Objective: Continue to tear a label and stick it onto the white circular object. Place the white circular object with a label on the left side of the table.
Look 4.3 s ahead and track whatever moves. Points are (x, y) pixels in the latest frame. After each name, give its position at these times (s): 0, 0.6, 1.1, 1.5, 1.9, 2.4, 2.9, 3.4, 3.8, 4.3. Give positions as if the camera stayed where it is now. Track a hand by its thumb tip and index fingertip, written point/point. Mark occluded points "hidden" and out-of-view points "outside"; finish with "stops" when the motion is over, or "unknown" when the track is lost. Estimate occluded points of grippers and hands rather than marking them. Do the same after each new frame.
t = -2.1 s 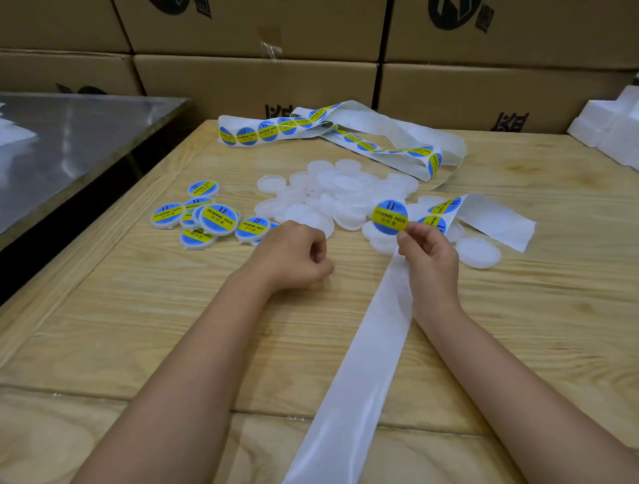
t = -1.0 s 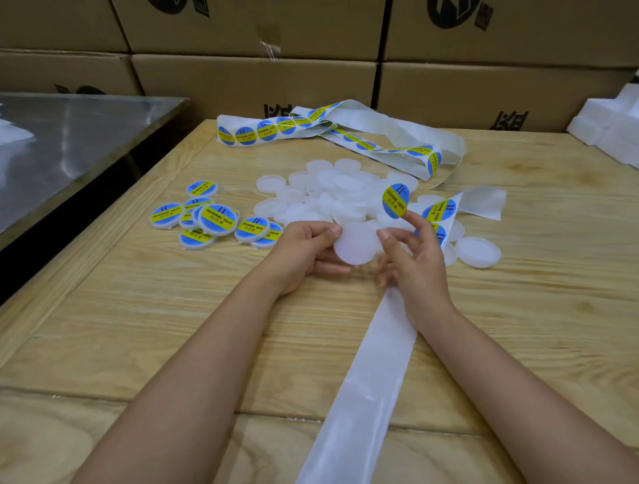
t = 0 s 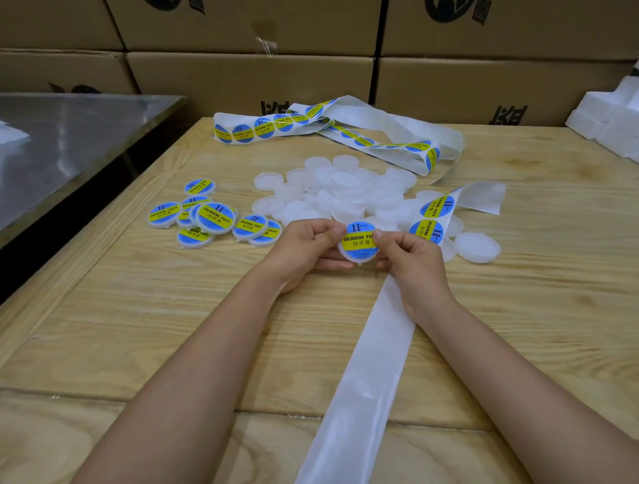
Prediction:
white round plastic lid: (358, 244) (358, 247) (361, 241) (364, 242) (372, 247) (359, 236) (355, 228) (231, 205) (246, 217) (257, 227)
round blue and yellow label: (359, 240) (358, 244) (362, 239) (364, 240) (373, 246) (359, 234) (355, 227) (232, 204) (246, 216) (257, 226)
round blue and yellow label: (426, 233) (426, 233) (426, 233) (426, 233) (426, 233) (426, 233) (426, 233) (432, 250) (432, 252) (402, 258)
round blue and yellow label: (437, 207) (437, 207) (437, 207) (437, 207) (437, 207) (437, 207) (437, 207) (452, 224) (438, 219) (411, 217)
white label backing strip: (377, 359) (377, 359) (377, 359) (377, 359) (377, 359) (377, 359) (377, 359) (410, 346) (414, 348) (393, 346)
left hand: (345, 227)/(354, 233) (348, 233)/(356, 239) (348, 229)/(358, 235) (350, 230)/(362, 236) (358, 233)/(366, 239) (343, 214)/(358, 226) (343, 218)/(351, 216) (214, 200)/(214, 190) (223, 194)/(214, 187) (396, 245)/(392, 220)
right hand: (373, 231)/(371, 243) (368, 238)/(374, 248) (371, 233)/(379, 235) (380, 232)/(380, 223) (359, 233)/(388, 239) (368, 234)/(379, 230) (385, 226)/(385, 212) (437, 227)/(468, 201) (452, 218)/(447, 203) (419, 222)/(423, 196)

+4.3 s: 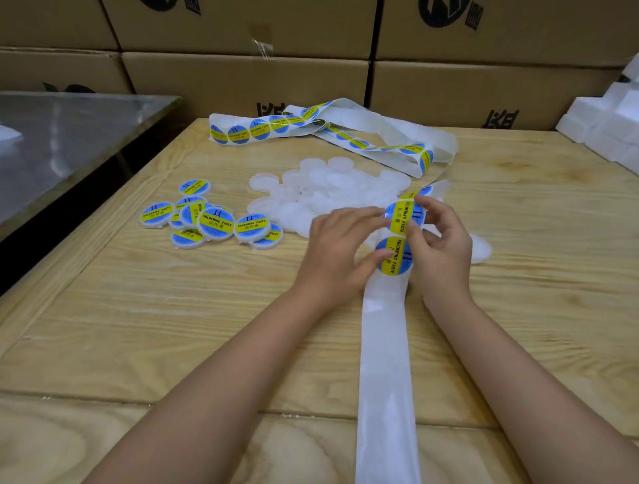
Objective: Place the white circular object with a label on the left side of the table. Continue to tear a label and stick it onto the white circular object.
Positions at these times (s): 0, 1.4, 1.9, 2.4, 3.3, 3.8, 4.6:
white round plastic lid: hidden (311, 224) (311, 224) (311, 224) (313, 223) (353, 248) (357, 230)
round blue and yellow label: (393, 256) (398, 240) (378, 216) (385, 206) (390, 210) (379, 202) (377, 219)
left hand: (390, 245)/(386, 221) (383, 238)/(384, 242) (365, 221)/(372, 222) (357, 211)/(355, 209) (309, 226)/(315, 225) (343, 221)/(354, 221) (337, 225)/(349, 221)
right hand: (412, 223)/(416, 197) (427, 216)/(427, 210) (392, 218)/(392, 224) (402, 215)/(399, 221) (403, 228)/(404, 224) (369, 238)/(385, 214) (392, 219)/(388, 228)

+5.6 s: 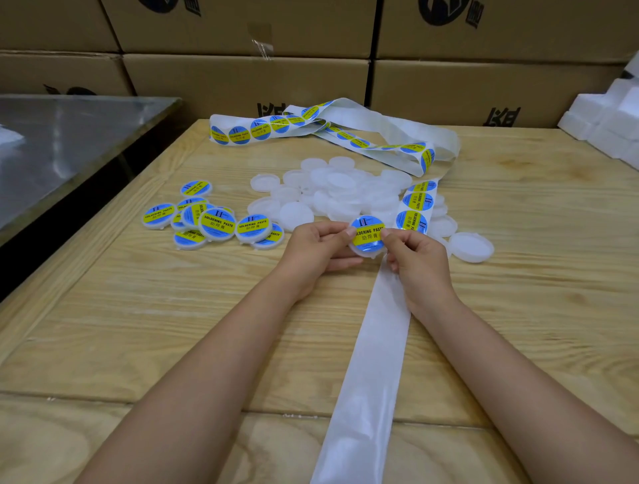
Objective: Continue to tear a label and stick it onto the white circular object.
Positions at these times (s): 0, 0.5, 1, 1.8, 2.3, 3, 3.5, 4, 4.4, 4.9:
white round plastic lid: (366, 237) (366, 238) (367, 238) (368, 233) (374, 241) (377, 236) (367, 231) (367, 237) (246, 200) (236, 216)
round blue and yellow label: (367, 234) (366, 235) (368, 236) (368, 232) (374, 239) (378, 234) (367, 230) (367, 237) (246, 199) (236, 215)
white label backing strip: (380, 344) (380, 344) (380, 344) (380, 344) (380, 344) (380, 344) (380, 344) (380, 344) (398, 343) (396, 343)
left hand: (353, 230)/(359, 232) (352, 231)/(358, 235) (355, 232)/(360, 236) (356, 231)/(360, 235) (359, 232)/(368, 235) (363, 227)/(370, 231) (348, 214)/(363, 226) (363, 234)/(363, 221) (238, 197)/(233, 177) (226, 211)/(219, 198)
right hand: (381, 229)/(380, 238) (381, 231)/(380, 241) (381, 234)/(381, 243) (378, 230)/(385, 231) (390, 223)/(393, 237) (366, 227)/(391, 235) (375, 229)/(392, 236) (392, 222)/(395, 245) (415, 224)/(410, 223) (414, 226)/(410, 227)

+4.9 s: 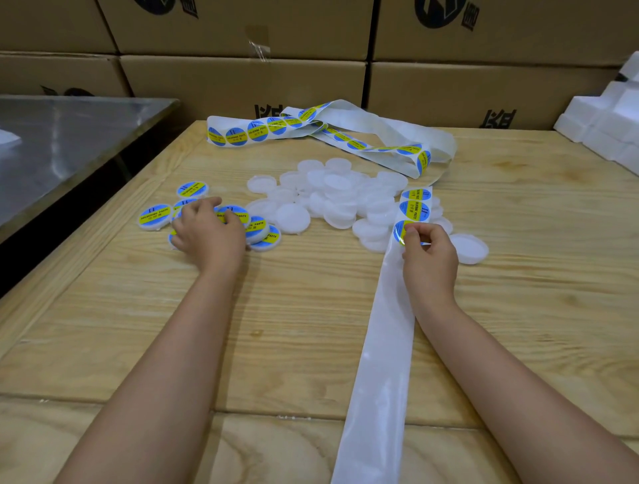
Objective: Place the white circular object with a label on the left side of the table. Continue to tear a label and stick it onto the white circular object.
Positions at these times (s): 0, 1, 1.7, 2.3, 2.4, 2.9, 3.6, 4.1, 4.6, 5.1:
white round plastic lid: (292, 219) (292, 219) (292, 219) (292, 219) (292, 219) (292, 219) (292, 219) (296, 217) (336, 223) (362, 237)
round blue and yellow label: (404, 233) (379, 265) (381, 290) (378, 282) (380, 282) (358, 222) (374, 225) (379, 223) (386, 212) (397, 206)
round blue and yellow label: (414, 211) (388, 237) (390, 262) (387, 256) (383, 259) (382, 263) stops
white label backing strip: (388, 344) (334, 344) (360, 344) (349, 344) (362, 345) (346, 343) stops
left hand: (222, 212)/(215, 199) (372, 277)/(375, 258) (381, 286)/(387, 256) (374, 277)/(379, 263) (372, 271)/(375, 265) (346, 229)/(346, 223) (347, 235)/(359, 223) (305, 231)/(294, 197) (349, 237)/(336, 199) (355, 244)/(348, 208)
right hand: (409, 227)/(405, 228) (405, 224)/(391, 225) (420, 223)/(398, 234) (404, 227)/(384, 239) (406, 225)/(385, 239) (398, 219)/(380, 237) (388, 231)/(388, 236) (391, 229)/(391, 235) (390, 225)/(396, 227) (382, 229)/(399, 225)

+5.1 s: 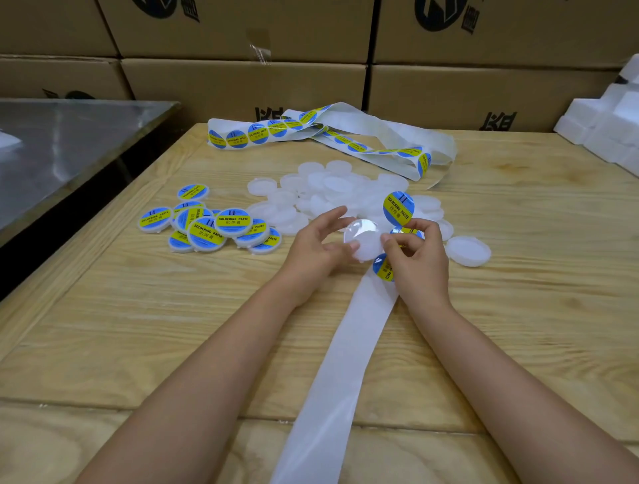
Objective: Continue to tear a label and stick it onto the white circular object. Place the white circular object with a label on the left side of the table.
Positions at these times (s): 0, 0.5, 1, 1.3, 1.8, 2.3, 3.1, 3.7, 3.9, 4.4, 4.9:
white round plastic lid: (362, 239) (361, 240) (364, 240) (364, 241) (363, 243) (363, 243) (377, 250) (371, 241) (367, 245) (251, 186) (207, 207)
round blue and yellow label: (398, 209) (383, 227) (366, 236) (365, 239) (363, 242) (363, 243) (377, 249) (372, 240) (367, 244) (252, 186) (207, 206)
white label backing strip: (352, 344) (352, 344) (352, 344) (352, 344) (352, 344) (352, 344) (352, 344) (352, 344) (352, 344) (381, 326) (380, 315)
left hand: (356, 247)/(348, 211) (345, 237)/(354, 229) (350, 236)/(355, 227) (349, 238)/(355, 228) (351, 241)/(356, 233) (351, 241)/(353, 232) (364, 249)/(365, 239) (354, 237)/(361, 228) (350, 239)/(361, 231) (235, 183)/(232, 167) (184, 198)/(173, 191)
right hand: (382, 232)/(400, 228) (403, 224)/(393, 236) (386, 229)/(383, 250) (383, 230)/(380, 249) (378, 236)/(384, 252) (376, 238)/(385, 250) (390, 223)/(397, 245) (364, 237)/(387, 240) (382, 235)/(390, 249) (400, 237)/(387, 237) (408, 239)/(394, 241)

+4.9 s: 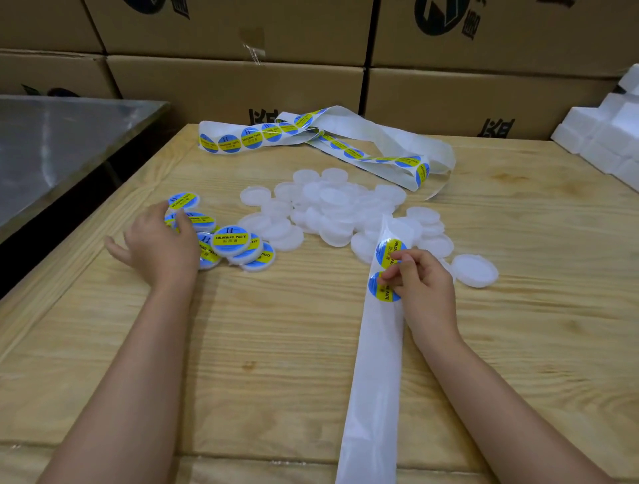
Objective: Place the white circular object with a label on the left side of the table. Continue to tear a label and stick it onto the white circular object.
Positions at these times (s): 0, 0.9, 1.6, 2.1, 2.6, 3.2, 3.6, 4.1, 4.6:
white round plastic lid: (231, 239) (231, 239) (231, 239) (231, 239) (231, 239) (233, 265) (223, 272) stops
white round plastic lid: (287, 237) (287, 237) (287, 237) (287, 237) (287, 237) (310, 258) (321, 259) (345, 264) (353, 267)
round blue and yellow label: (231, 239) (231, 239) (231, 239) (231, 239) (231, 239) (233, 264) (223, 271) stops
round blue and yellow label: (383, 286) (384, 302) (382, 300) (369, 249) (373, 253) (371, 255) (372, 254) (365, 258) (360, 263)
white label backing strip: (379, 354) (381, 362) (356, 366) (386, 358) stops
left hand: (172, 212)/(161, 204) (385, 293)/(377, 273) (379, 293)/(382, 279) (352, 259)/(352, 248) (342, 253)/(345, 241) (322, 261)/(304, 238) (333, 271)/(324, 233) (338, 275)/(340, 243) (338, 271)/(350, 244)
right hand: (406, 258)/(392, 261) (408, 250)/(390, 256) (414, 244)/(387, 263) (404, 244)/(383, 264) (386, 254)/(384, 261) (384, 255)/(383, 262) (384, 254)/(383, 260) (379, 256)/(379, 264) (373, 262)/(375, 269)

